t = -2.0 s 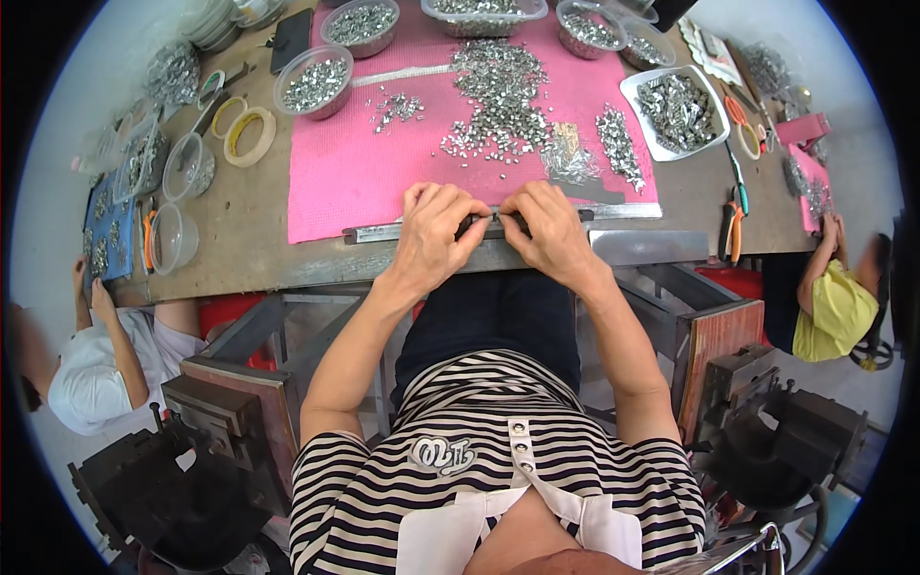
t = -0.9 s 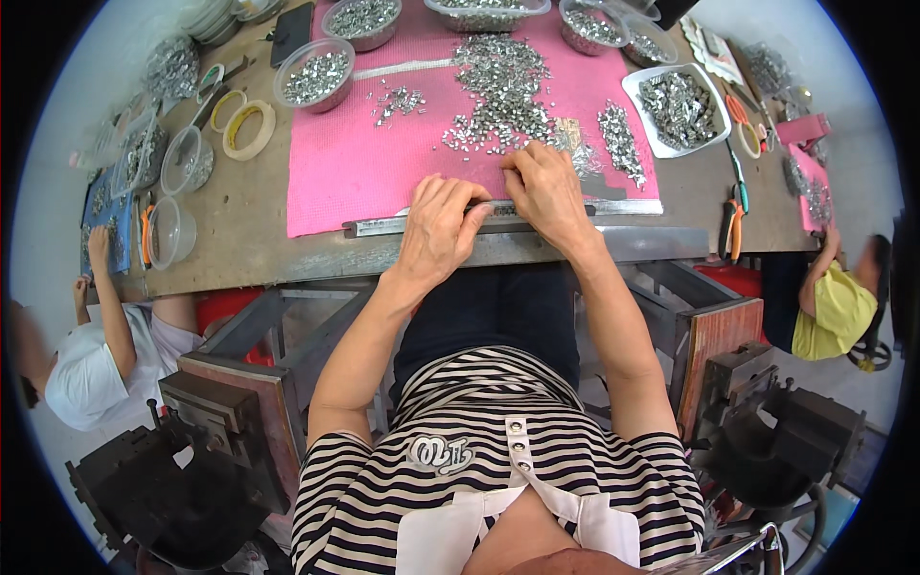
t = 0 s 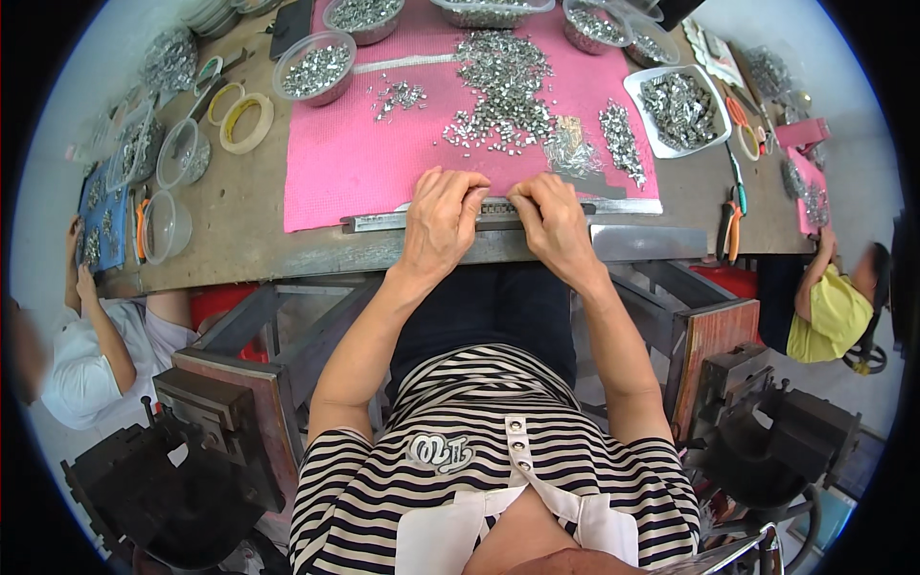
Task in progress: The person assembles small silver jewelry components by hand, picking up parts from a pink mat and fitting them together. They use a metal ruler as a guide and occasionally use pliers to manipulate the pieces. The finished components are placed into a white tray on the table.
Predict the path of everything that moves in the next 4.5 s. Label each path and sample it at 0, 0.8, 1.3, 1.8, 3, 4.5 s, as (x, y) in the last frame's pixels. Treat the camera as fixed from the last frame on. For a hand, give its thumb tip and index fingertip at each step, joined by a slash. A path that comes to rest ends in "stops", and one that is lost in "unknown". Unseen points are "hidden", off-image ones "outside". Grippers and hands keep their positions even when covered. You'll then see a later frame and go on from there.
left hand: (485, 190)/(482, 184) (514, 208)/(496, 180) (476, 198)/(486, 174) (486, 169)/(484, 161) (509, 206)/(507, 198) (477, 182)/(480, 169)
right hand: (515, 199)/(516, 197) (524, 178)/(511, 155) (535, 177)/(530, 169) (507, 163)/(510, 158) (538, 207)/(542, 202) (547, 176)/(541, 166)

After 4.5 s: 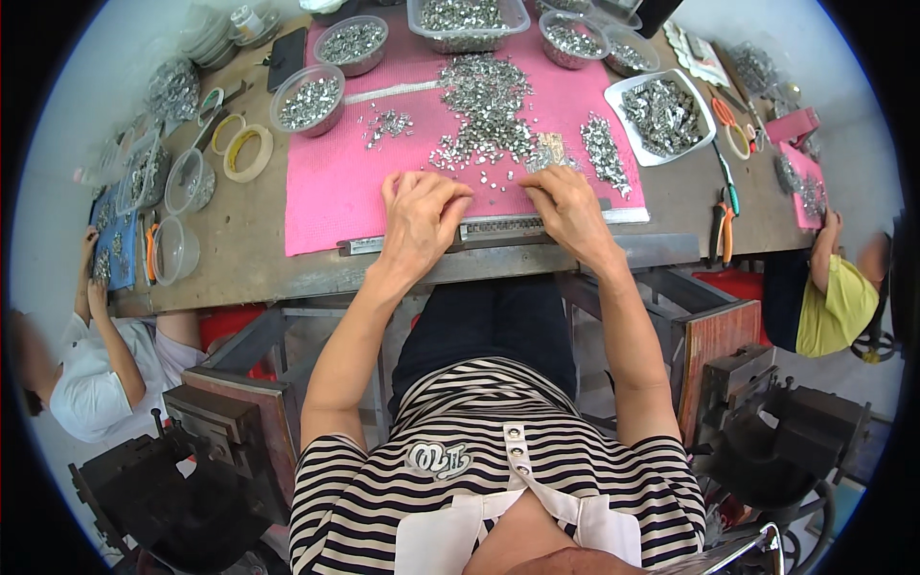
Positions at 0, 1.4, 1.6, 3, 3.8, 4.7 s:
left hand: (464, 204)/(467, 191) (498, 212)/(498, 205) (490, 191)/(489, 184) (532, 228)/(530, 220) (526, 232)/(529, 220) (524, 230)/(527, 213)
right hand: (531, 194)/(525, 184) (517, 186)/(523, 180) (508, 176)/(516, 172) (554, 212)/(557, 208) (546, 219)/(548, 213) (543, 224)/(545, 214)

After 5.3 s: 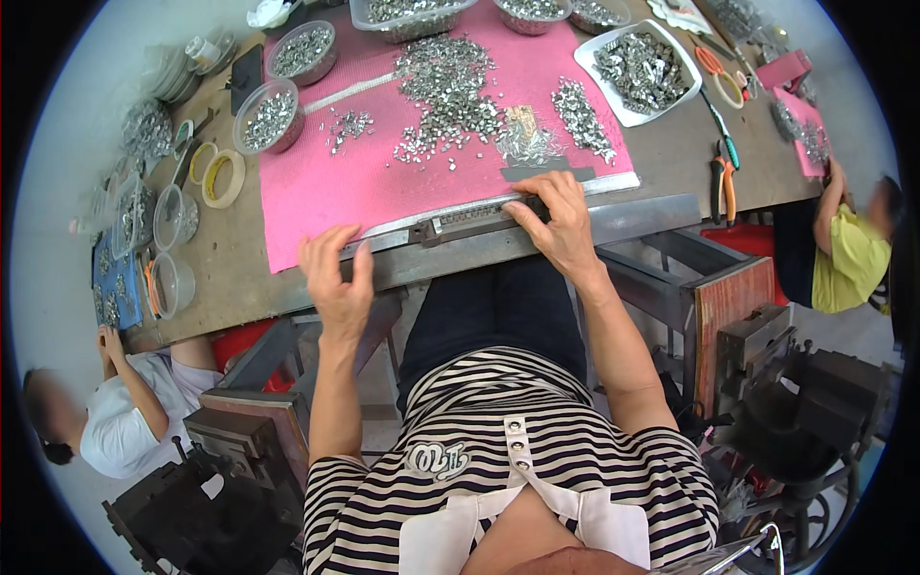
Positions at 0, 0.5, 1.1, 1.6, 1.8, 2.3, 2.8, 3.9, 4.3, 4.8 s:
silver ruler-like metal strip: (374, 244) (372, 258) (459, 215) stops
left hand: (366, 245)/(355, 226) (356, 276)/(340, 255) (487, 232)/(487, 201) (488, 236)/(485, 219) (478, 215)/(474, 199) (424, 91)/(417, 85) (445, 119)/(447, 110) (472, 184)/(479, 179) stops
right hand: (504, 210)/(516, 188) (546, 199)/(563, 182) (547, 221)/(543, 204) (528, 126)/(529, 120) (497, 84)/(508, 84) (500, 90)/(507, 88) (523, 173)/(528, 169) (518, 220)/(518, 214) stops

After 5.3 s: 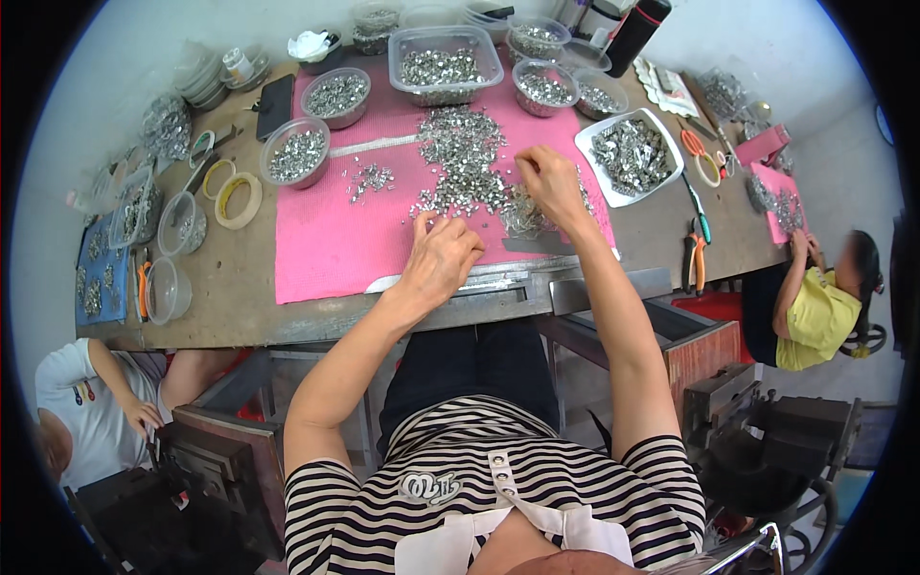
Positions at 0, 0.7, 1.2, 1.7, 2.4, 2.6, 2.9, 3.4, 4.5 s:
left hand: (475, 253)/(476, 249) (493, 276)/(493, 272) (492, 280)/(492, 274) (491, 294)/(497, 265) (483, 292)/(486, 250) (483, 292)/(486, 249) (484, 293)/(487, 252) (505, 234)/(506, 227) (481, 242)/(497, 234)
right hand: (517, 165)/(518, 163) (497, 157)/(506, 154) (504, 156)/(510, 156) (519, 250)/(519, 246) (500, 281)/(503, 277) (500, 282)/(501, 276) (502, 291)/(498, 278) (533, 253)/(527, 242) (516, 244)/(523, 238)

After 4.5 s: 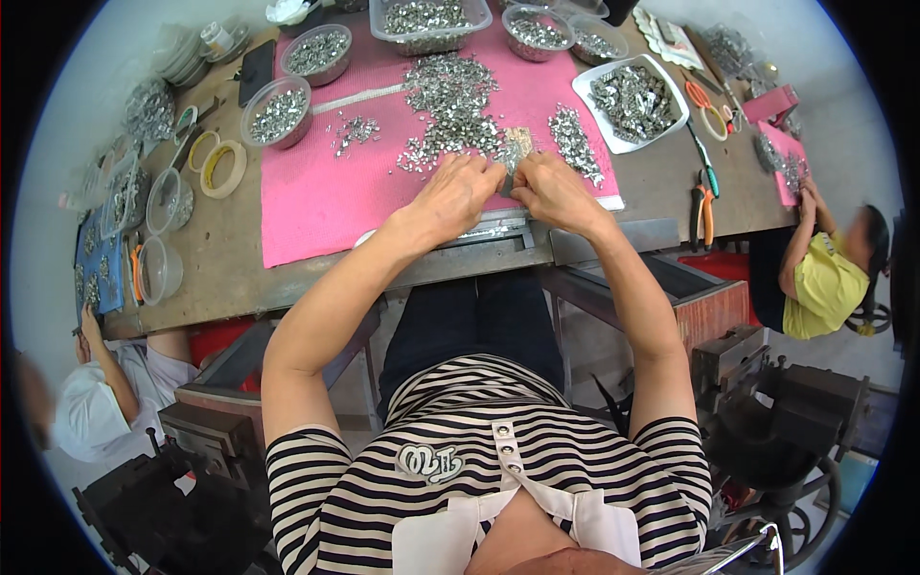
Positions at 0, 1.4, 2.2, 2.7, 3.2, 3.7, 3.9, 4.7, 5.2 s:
left hand: (478, 189)/(494, 181) (486, 226)/(485, 219) (489, 235)/(492, 227) (483, 243)/(482, 218) (485, 242)/(482, 217) (485, 241)/(483, 217) (484, 242)/(484, 217) (485, 247)/(486, 223) (485, 250)/(487, 228)
right hand: (514, 191)/(523, 185) (511, 226)/(511, 220) (518, 184)/(513, 177) (507, 180)/(506, 175) (509, 221)/(510, 217) (510, 226)/(509, 220) (510, 232)/(507, 224) (519, 132)/(516, 127) (508, 93)/(512, 94)

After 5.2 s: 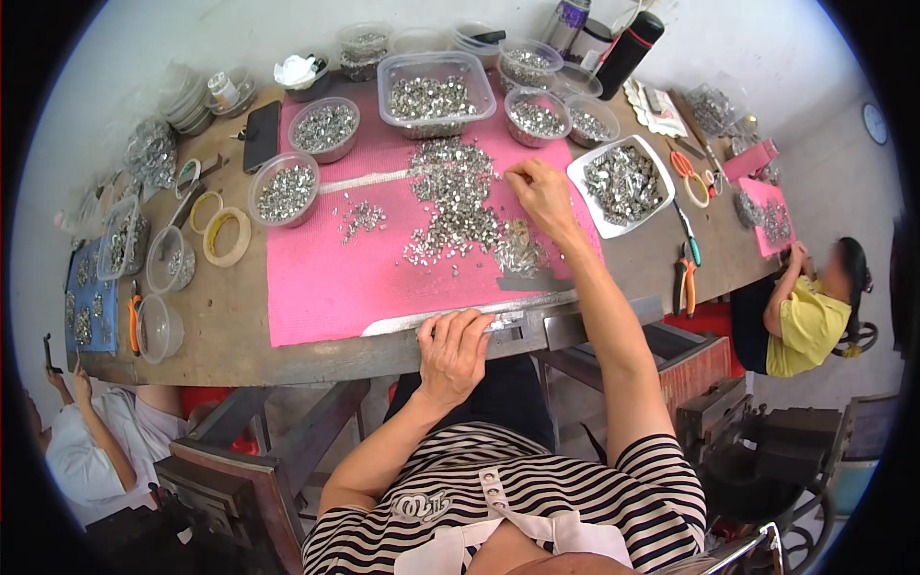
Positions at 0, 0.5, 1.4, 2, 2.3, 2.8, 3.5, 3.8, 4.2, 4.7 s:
left hand: (483, 336)/(486, 317) (484, 329)/(480, 306) (484, 326)/(481, 304) (485, 328)/(482, 306) (443, 300)/(443, 275) (370, 226)/(371, 214) (415, 252)/(414, 248) (426, 283)/(427, 275) (420, 290)/(415, 283) (412, 287)/(406, 283)
right hand: (507, 180)/(510, 180) (491, 278)/(497, 276) (515, 315)/(519, 309) (510, 330)/(510, 313) (515, 303)/(511, 293) (386, 224)/(390, 217) (462, 281)/(464, 276) (462, 283)/(460, 276) (469, 292)/(471, 285) (460, 323)/(460, 318)

